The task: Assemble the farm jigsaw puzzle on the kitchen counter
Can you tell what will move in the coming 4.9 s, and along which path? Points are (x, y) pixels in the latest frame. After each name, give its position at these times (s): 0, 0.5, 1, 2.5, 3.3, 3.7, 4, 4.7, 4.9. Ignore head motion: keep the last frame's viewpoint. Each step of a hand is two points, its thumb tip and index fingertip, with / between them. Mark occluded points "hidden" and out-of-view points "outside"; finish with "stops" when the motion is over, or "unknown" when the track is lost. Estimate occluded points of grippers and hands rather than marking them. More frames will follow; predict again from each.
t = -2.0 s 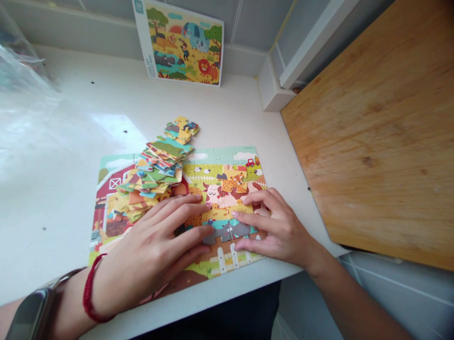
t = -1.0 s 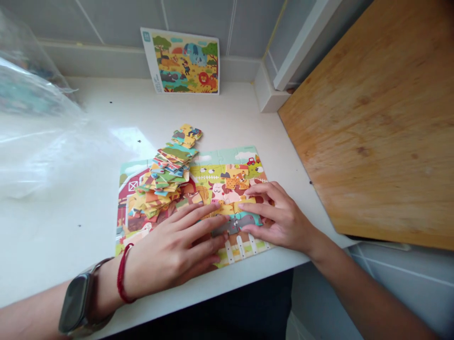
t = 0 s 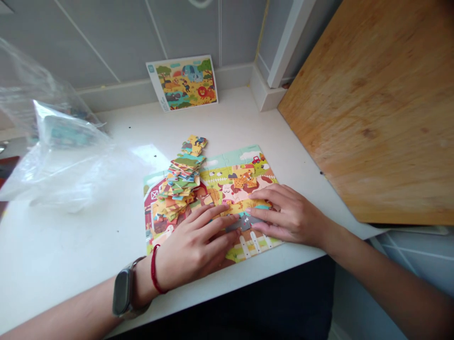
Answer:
joined hippo puzzle pieces: (245, 216) (237, 210) (251, 211) stops
yellow monkey puzzle piece: (196, 144) (196, 144) (197, 147) (225, 180) (228, 176) (231, 180) (234, 183) (230, 185) (228, 186)
orange spotted puzzle piece: (245, 179) (245, 179) (245, 179) (245, 179) (245, 179) (248, 179) (242, 183) (241, 191) (239, 192)
left hand: (230, 246)/(238, 236) (204, 207)/(214, 187) (201, 155)/(205, 135) (229, 204)/(224, 179) (219, 189)/(228, 170) (241, 188)/(250, 164) (237, 187)/(242, 177) (231, 197)/(243, 188) (229, 200)/(240, 191)
right hand: (255, 225)/(248, 215) (255, 214)/(248, 206) (257, 214)/(250, 199) (261, 220)/(259, 221) (278, 189)/(268, 188) (277, 189)/(266, 188) (259, 216)/(252, 196) (255, 221)/(247, 197) (253, 227)/(246, 201)

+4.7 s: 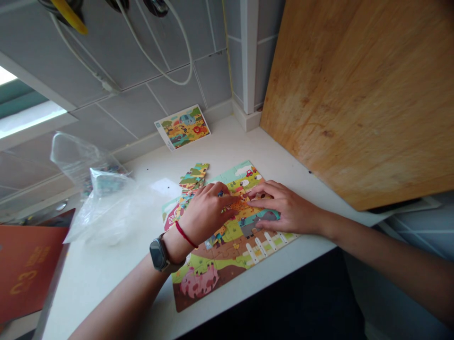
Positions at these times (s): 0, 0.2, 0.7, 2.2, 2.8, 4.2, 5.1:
yellow monkey puzzle piece: (230, 200) (229, 200) (227, 202) (237, 200) (233, 203) (241, 192) (212, 201)
orange spotted puzzle piece: (240, 203) (238, 204) (237, 204) (235, 213) (235, 213) (248, 203) (239, 202)
left hand: (233, 210)/(242, 199) (232, 213)/(240, 203) (217, 202)/(232, 195) (230, 213)/(242, 191) (227, 204)/(236, 201) (242, 191)/(244, 190) (212, 192)/(218, 191)
right hand: (256, 227)/(244, 207) (255, 233)/(245, 211) (256, 234)/(244, 209) (256, 220)/(251, 210) (257, 224)/(253, 219) (255, 225)/(251, 221) (255, 239)/(252, 221)

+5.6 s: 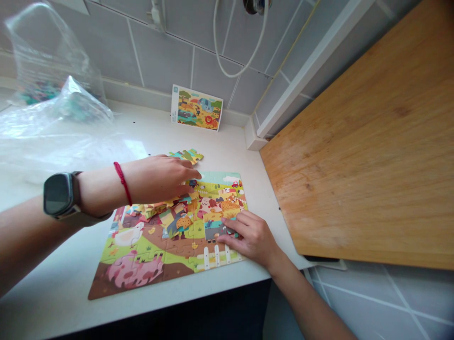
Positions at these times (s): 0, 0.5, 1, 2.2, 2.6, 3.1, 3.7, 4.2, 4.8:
stack of puzzle pieces: (180, 167) (180, 167) (181, 167) (177, 164) (178, 164) (175, 166) (177, 153) (180, 151) (180, 151)
green and yellow puzzle piece: (194, 156) (194, 156) (194, 156) (196, 151) (203, 143) stops
orange lion body puzzle piece: hidden hidden hidden hidden hidden hidden (165, 188) (169, 188) (181, 186)
left hand: (192, 188)/(201, 184) (185, 170)/(199, 164) (174, 162)/(192, 159) (183, 154)/(181, 144) (179, 150)/(175, 147) (167, 189)/(183, 149) (157, 154)/(176, 147) (162, 197)/(162, 176) (174, 176)/(181, 177)
right hand: (217, 241)/(222, 224) (217, 239)/(222, 224) (220, 234)/(222, 224) (226, 228)/(221, 225) (226, 227)/(222, 225) (227, 227)/(221, 225) (227, 226)/(222, 224) (227, 227)/(222, 225) (222, 235)/(222, 224)

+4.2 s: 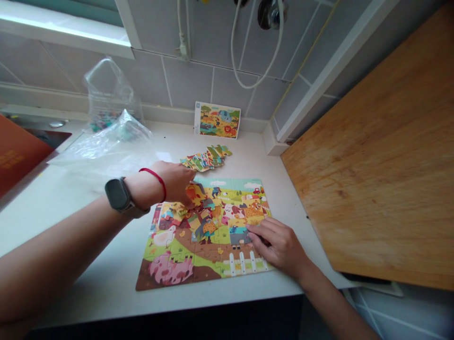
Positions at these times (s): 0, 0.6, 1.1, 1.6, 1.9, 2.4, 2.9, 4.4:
joined hippo puzzle pieces: (240, 233) (240, 233) (240, 233) (240, 233) (240, 233) (256, 226) (254, 213) (242, 213)
orange lion body puzzle piece: (194, 195) (205, 193) (216, 205) (236, 243) (262, 229) (267, 208) (272, 241) (275, 254)
left hand: (190, 204)/(188, 184) (199, 184)/(205, 185) (224, 192)/(225, 196) (247, 226)/(248, 226) (250, 216)/(250, 214) (248, 234)/(259, 219) (240, 219)/(250, 206) (263, 289)/(280, 280)
right hand: (251, 234)/(246, 232) (247, 243)/(246, 231) (248, 236)/(244, 224) (254, 258)/(245, 242) (276, 226)/(270, 232) (285, 204)/(274, 211) (275, 219)/(282, 241) (284, 204)/(289, 224)

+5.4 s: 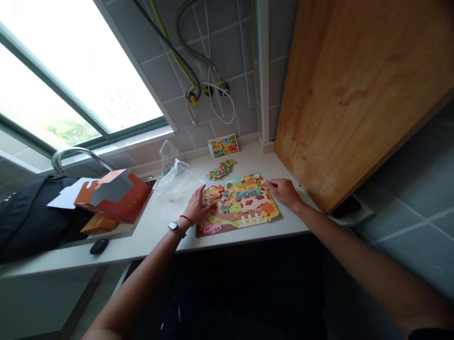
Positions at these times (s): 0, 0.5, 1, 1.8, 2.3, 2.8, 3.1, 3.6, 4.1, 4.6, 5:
orange lion mane puzzle piece: (213, 195) (215, 192) (216, 191) (251, 209) (251, 215) (256, 216) (260, 217) (260, 216) stops
left hand: (214, 201)/(207, 184) (218, 196)/(211, 182) (217, 196)/(217, 179) (257, 207)/(250, 202) (244, 217)/(248, 206) (256, 222)/(251, 208) (261, 222)/(259, 214) (259, 222)/(259, 215) (257, 221)/(259, 216) (259, 208)/(259, 205) (256, 205)/(257, 202)
right hand: (264, 181)/(277, 192) (263, 183)/(273, 194) (261, 184)/(270, 195) (261, 206)/(266, 202) (262, 206)/(267, 203) (262, 205)/(266, 203) (262, 205)/(266, 203) (264, 205)/(274, 204) (263, 205)/(277, 205) (268, 212)/(274, 208) (268, 213)/(274, 208)

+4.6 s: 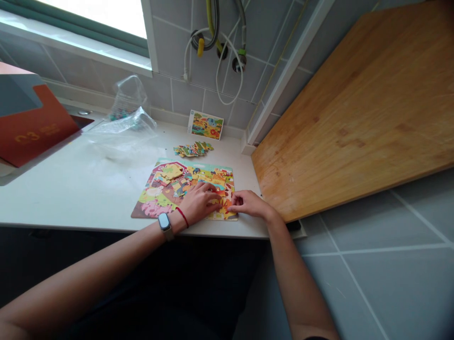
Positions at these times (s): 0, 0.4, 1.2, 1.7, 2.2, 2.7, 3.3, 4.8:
orange lion mane puzzle piece: (218, 207) (216, 208) (209, 212) (209, 213) (210, 212) (212, 212) stops
left hand: (221, 204)/(221, 200) (218, 200)/(220, 197) (204, 215)/(209, 209) (205, 218)/(209, 209) (206, 217)/(209, 203) (207, 219)/(210, 193) (206, 218)/(210, 201) (210, 218)/(216, 214)
right hand: (228, 210)/(234, 208) (227, 211)/(234, 208) (225, 211)/(234, 208) (227, 212)/(237, 209) (229, 210)/(239, 211) (231, 223)/(236, 208) (233, 226)/(234, 206) (223, 224)/(226, 206)

